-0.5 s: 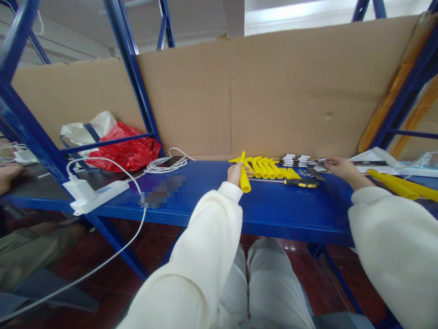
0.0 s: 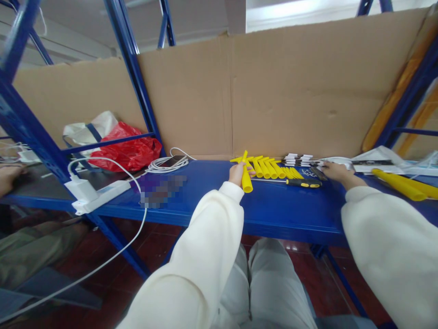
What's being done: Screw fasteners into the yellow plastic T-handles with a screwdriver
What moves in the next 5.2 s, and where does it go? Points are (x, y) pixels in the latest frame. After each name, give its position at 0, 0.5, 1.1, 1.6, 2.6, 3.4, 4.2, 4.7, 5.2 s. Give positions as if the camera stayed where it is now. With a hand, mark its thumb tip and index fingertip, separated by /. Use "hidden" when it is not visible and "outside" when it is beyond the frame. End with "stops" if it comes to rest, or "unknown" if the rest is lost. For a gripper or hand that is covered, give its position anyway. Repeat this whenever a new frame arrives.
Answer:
yellow plastic T-handle: (246, 175) (245, 175) (246, 180) stops
black and yellow screwdriver: (287, 182) (287, 182) (287, 180) (298, 165) (297, 162) (297, 162) (297, 163) (294, 164) (291, 165)
left hand: (245, 164)/(246, 162) (243, 162)/(248, 161) (249, 165)/(254, 166) (252, 173)/(255, 171) (251, 172)/(254, 172) (251, 172)/(255, 172) (252, 173)/(252, 173) (250, 171)/(252, 172) (247, 170)/(250, 171)
right hand: (319, 168)/(319, 170) (313, 160)/(311, 164) (298, 186)/(299, 182) (318, 164)/(310, 157) (322, 161)/(320, 156) (322, 162)/(321, 158) (322, 162)/(321, 158) (318, 164)/(317, 160) (314, 168)/(314, 164)

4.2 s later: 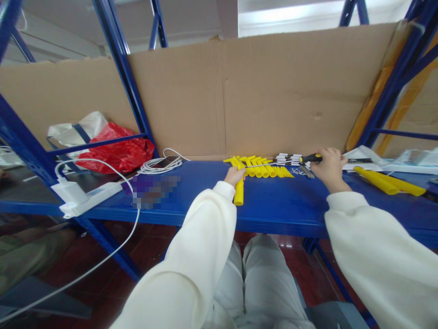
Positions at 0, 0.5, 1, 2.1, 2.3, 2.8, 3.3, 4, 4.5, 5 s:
yellow plastic T-handle: (240, 185) (240, 184) (238, 182) (240, 182) (239, 182) (237, 181) (234, 180) stops
black and yellow screwdriver: (287, 162) (285, 163) (282, 164) (284, 164) (284, 165) (282, 167) (279, 167) stops
left hand: (245, 172)/(245, 172) (243, 170)/(245, 171) (240, 169)/(242, 170) (242, 172)/(246, 169) (242, 172)/(246, 170) (240, 172)/(243, 171) (238, 172)/(241, 170) (237, 170)/(241, 167) (235, 166)/(238, 165) (234, 167)/(237, 165)
right hand: (309, 161)/(308, 157) (306, 163)/(305, 159) (302, 167)/(302, 163) (303, 167)/(304, 160) (303, 166)/(302, 160) (299, 170)/(301, 163) (297, 171)/(299, 164) (296, 171)/(299, 165) (295, 171)/(295, 167) (294, 170)/(295, 165)

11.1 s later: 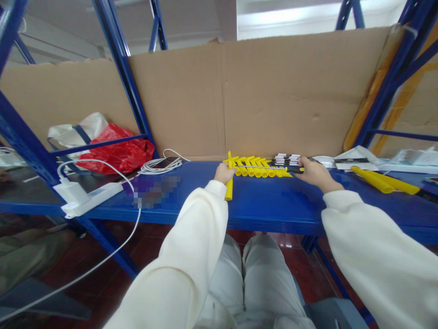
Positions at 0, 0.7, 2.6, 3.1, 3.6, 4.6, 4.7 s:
yellow plastic T-handle: (230, 179) (231, 180) (262, 172) (281, 173) (299, 174) (222, 171) (221, 174)
black and yellow screwdriver: (276, 168) (269, 182) stops
left hand: (233, 171)/(235, 169) (236, 172)/(238, 172) (271, 163)/(268, 160) unknown
right hand: (294, 172)/(295, 167) (276, 186)/(278, 183) (304, 171)/(301, 175) (302, 172)/(300, 172) (302, 174)/(300, 174) (284, 170)/(286, 175) (278, 177)/(283, 181)

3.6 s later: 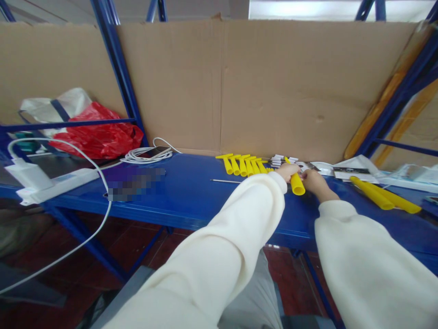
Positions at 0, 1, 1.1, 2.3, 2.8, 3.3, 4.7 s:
yellow plastic T-handle: (295, 179) (213, 168) (212, 171) (212, 175) (215, 178) stops
black and yellow screwdriver: (255, 185) (255, 185) (256, 188) (264, 171) (265, 165) stops
left hand: (306, 170)/(302, 165) (225, 162)/(221, 148) (221, 165)/(218, 151) (217, 170)/(216, 156) (225, 174)/(225, 158) (223, 174)/(223, 159) (223, 173)/(222, 159)
right hand: (298, 179)/(297, 179) (280, 174)/(281, 179) (273, 181)/(277, 185) (290, 171)/(286, 165) (287, 171)/(285, 166) stops

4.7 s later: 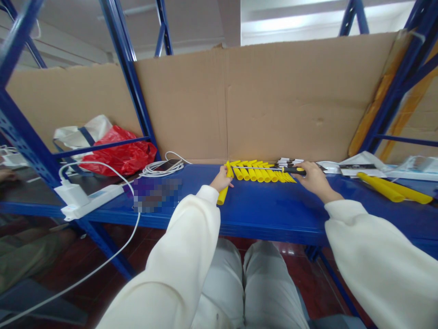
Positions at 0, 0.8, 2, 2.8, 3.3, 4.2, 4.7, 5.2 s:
yellow plastic T-handle: (224, 186) (225, 185) (229, 183) (234, 181) stops
left hand: (233, 179)/(230, 166) (234, 178)/(232, 165) (238, 175)/(235, 159) (244, 174)/(238, 158) (237, 176)/(235, 162) (239, 176)/(236, 162) (237, 177)/(235, 163) (240, 175)/(236, 162)
right hand: (292, 172)/(289, 169) (292, 175)/(290, 171) (292, 175)/(299, 172) (293, 177)/(300, 177) (295, 177)/(295, 171) stops

